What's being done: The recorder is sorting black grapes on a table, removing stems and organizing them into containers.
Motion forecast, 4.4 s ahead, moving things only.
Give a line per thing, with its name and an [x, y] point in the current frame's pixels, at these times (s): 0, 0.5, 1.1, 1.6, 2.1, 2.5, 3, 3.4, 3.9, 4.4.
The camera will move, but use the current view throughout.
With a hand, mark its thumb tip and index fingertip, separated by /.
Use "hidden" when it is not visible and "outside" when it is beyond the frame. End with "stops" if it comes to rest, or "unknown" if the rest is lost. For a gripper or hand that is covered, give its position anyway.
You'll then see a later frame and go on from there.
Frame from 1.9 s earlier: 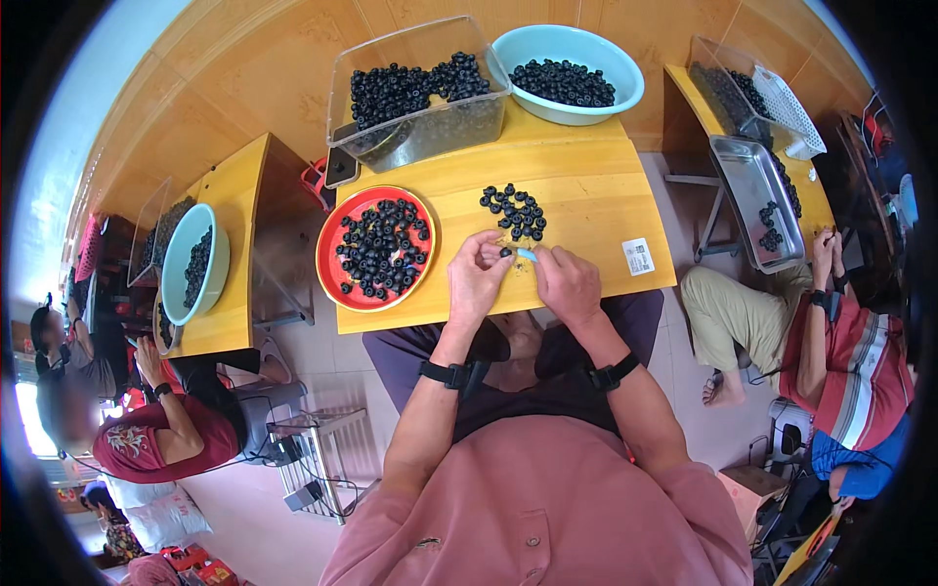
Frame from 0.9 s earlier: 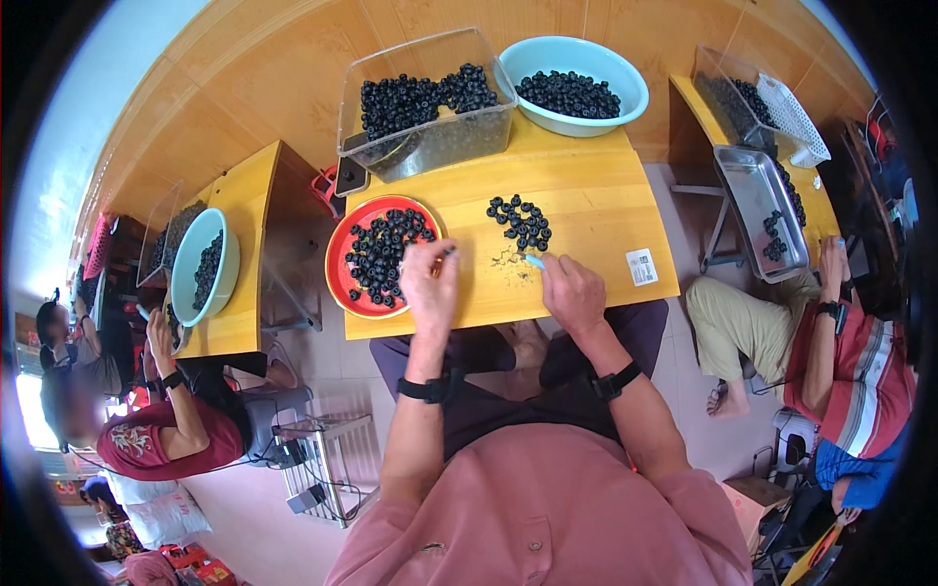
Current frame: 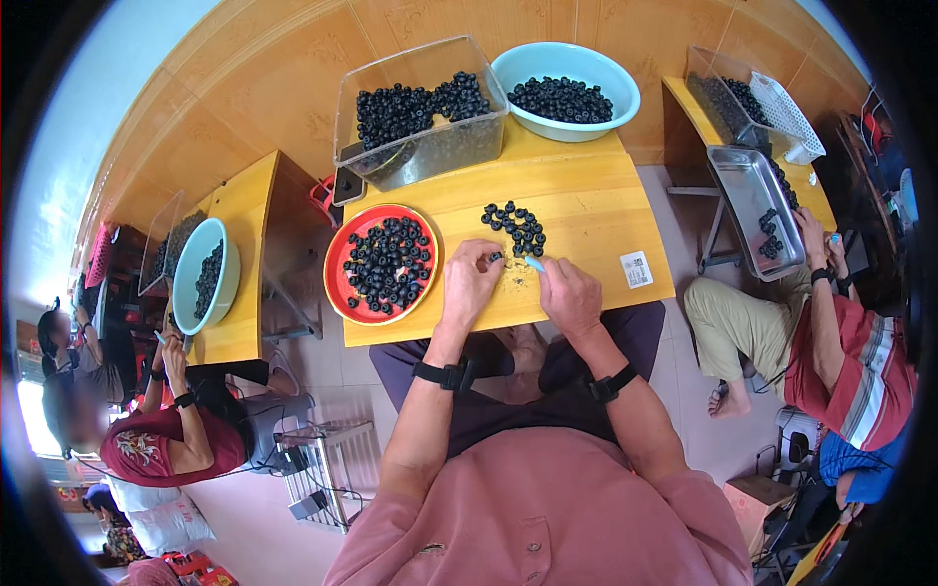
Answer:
black grape: hidden hidden hidden hidden hidden hidden hidden [517, 249] [504, 259] [510, 269]
left hand: [502, 262]/[496, 251] [507, 269]/[500, 257] [508, 271]/[505, 263] [512, 274]/[502, 260] [511, 275]/[500, 261] [490, 269]/[487, 263] [480, 253]/[482, 235] [524, 255]/[519, 242] [507, 267]/[504, 254] [511, 276]/[505, 254]

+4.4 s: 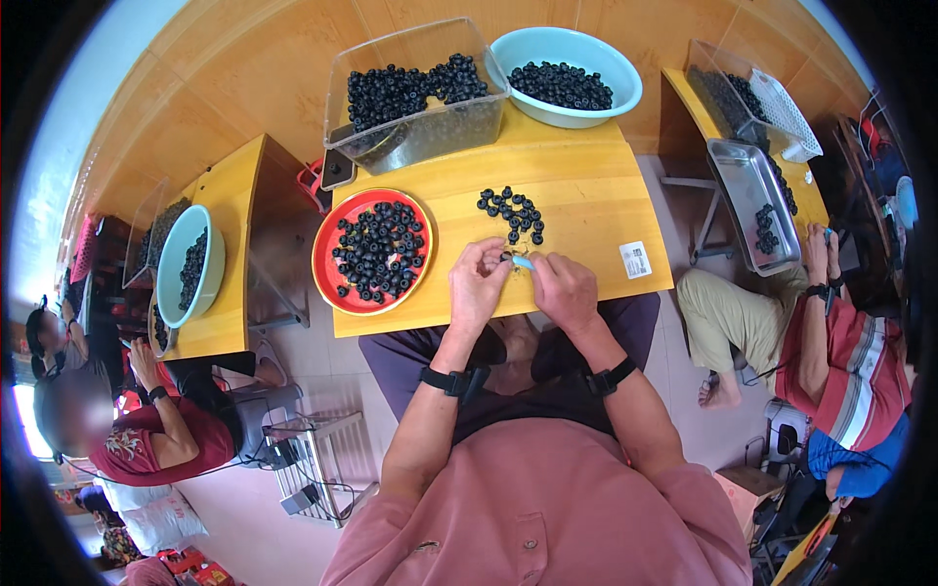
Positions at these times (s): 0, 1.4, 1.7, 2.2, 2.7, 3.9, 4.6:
small light-blue knife: [522, 264] [537, 252] [536, 246] [532, 253] [522, 260] [531, 251] [530, 251]
left hand: [507, 263]/[501, 241] [480, 232]/[474, 224] [515, 232]/[504, 220] [508, 256]/[501, 239] [507, 257]/[502, 239] [406, 230]/[403, 211] [488, 229]/[489, 218]

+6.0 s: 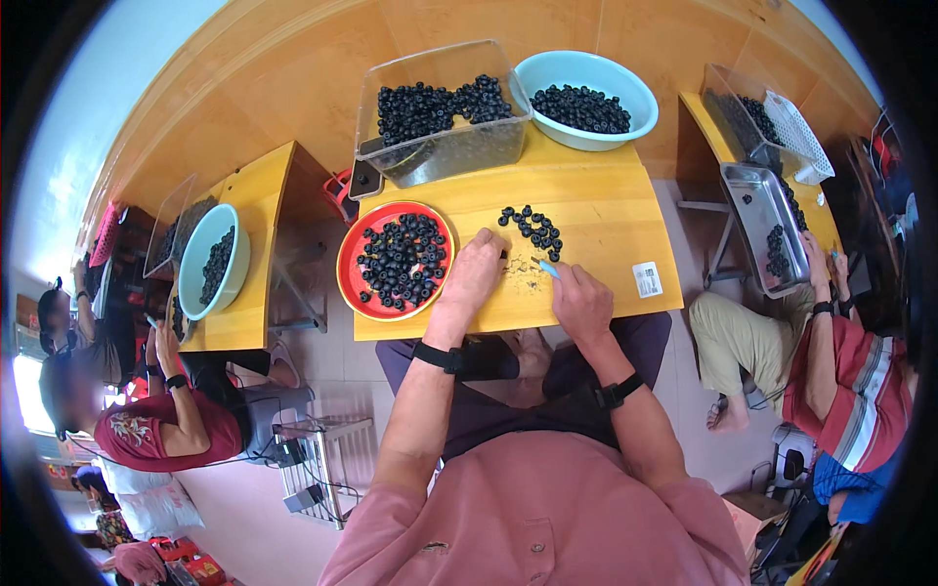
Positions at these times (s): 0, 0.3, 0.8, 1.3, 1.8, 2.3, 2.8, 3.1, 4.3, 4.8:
black grape: [503, 255] [520, 266] [524, 272] [525, 272] [520, 266] [513, 268] [522, 270] [520, 272] hidden hidden
left hand: [504, 262]/[503, 247] [528, 273]/[521, 260] [524, 276]/[518, 258] [525, 278]/[521, 259] [522, 274]/[519, 258] [516, 272]/[514, 263] [521, 277]/[514, 259] [520, 278]/[516, 259] [463, 232]/[460, 215] [503, 231]/[491, 224]

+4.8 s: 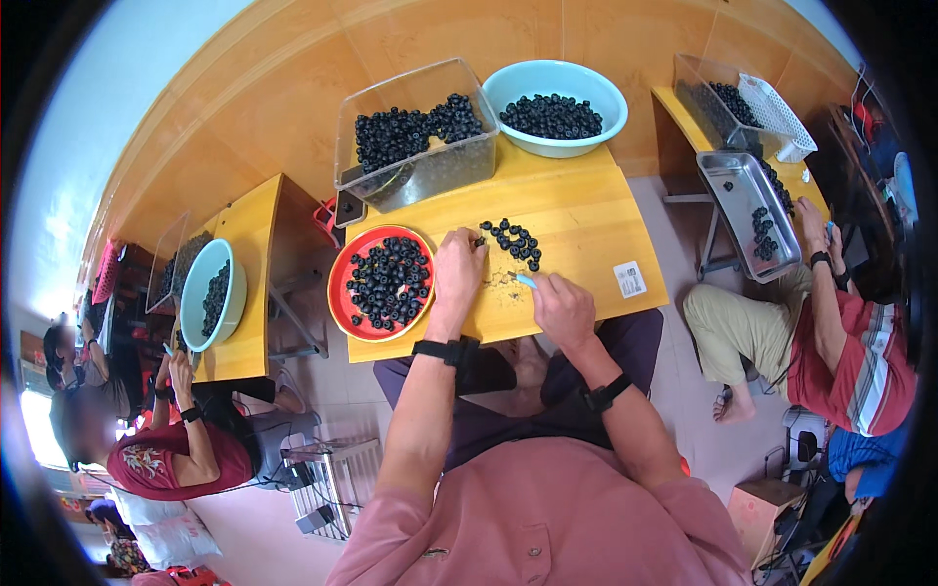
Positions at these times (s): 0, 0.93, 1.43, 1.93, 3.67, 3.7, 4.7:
black grape: [479, 242] [495, 279] [505, 281] [499, 281] hidden hidden hidden
black grape: [485, 226] [485, 226] [485, 226] [485, 226] [481, 254] [482, 256] [504, 281]
left hand: [484, 246]/[472, 240] [500, 284]/[499, 269] [508, 287]/[502, 268] [506, 286]/[496, 268] [486, 256]/[481, 247] [488, 259]/[482, 251] [508, 286]/[499, 270]

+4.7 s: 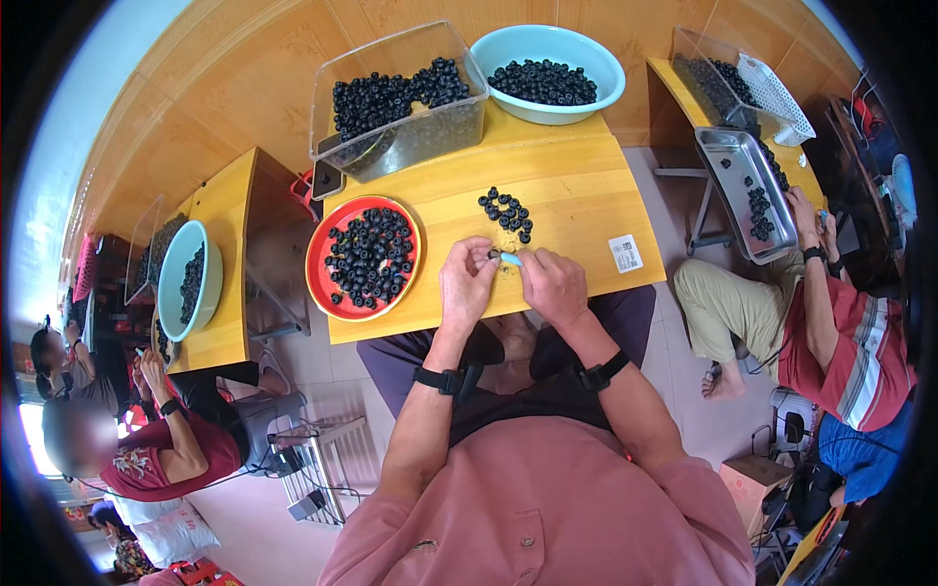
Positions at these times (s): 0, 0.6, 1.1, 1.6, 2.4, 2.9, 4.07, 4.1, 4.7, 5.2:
black grape: [492, 253] [450, 247] hidden hidden hidden hidden hidden hidden hidden hidden
black grape: [482, 201] [482, 201] [479, 204] [476, 207] [497, 249] [497, 252] hidden hidden hidden hidden
black grape: hidden hidden hidden hidden hidden hidden hidden hidden [477, 231] [490, 247]
left hand: [497, 259]/[487, 242] [454, 254]/[449, 243] [467, 205]/[477, 186] [475, 214]/[469, 203] [498, 255]/[492, 236] [502, 257]/[489, 236] [477, 222]/[478, 203] [483, 222]/[483, 204] [484, 237]/[479, 226] [495, 254]/[485, 236]

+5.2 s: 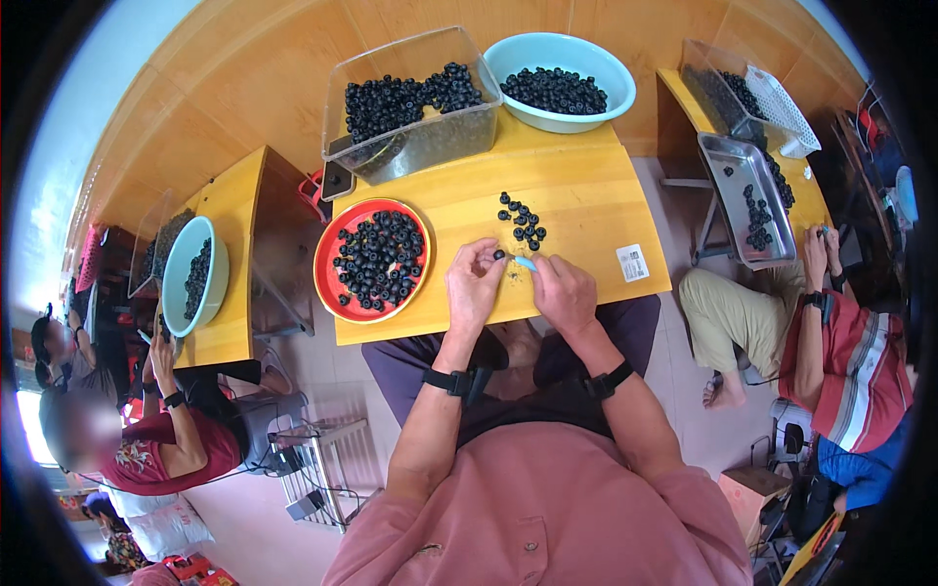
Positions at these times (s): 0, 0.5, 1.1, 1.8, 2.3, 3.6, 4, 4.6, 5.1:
black grape: [503, 215] [503, 215] [503, 215] [503, 215] [497, 219] [502, 256] [497, 255] hidden hidden
left hand: [503, 260]/[494, 242] [506, 267]/[501, 247] [500, 260]/[489, 249] [480, 228]/[475, 211] [499, 226]/[490, 216] [507, 262]/[496, 247] [500, 261]/[495, 252] [471, 216]/[479, 194] [491, 216]/[499, 202]

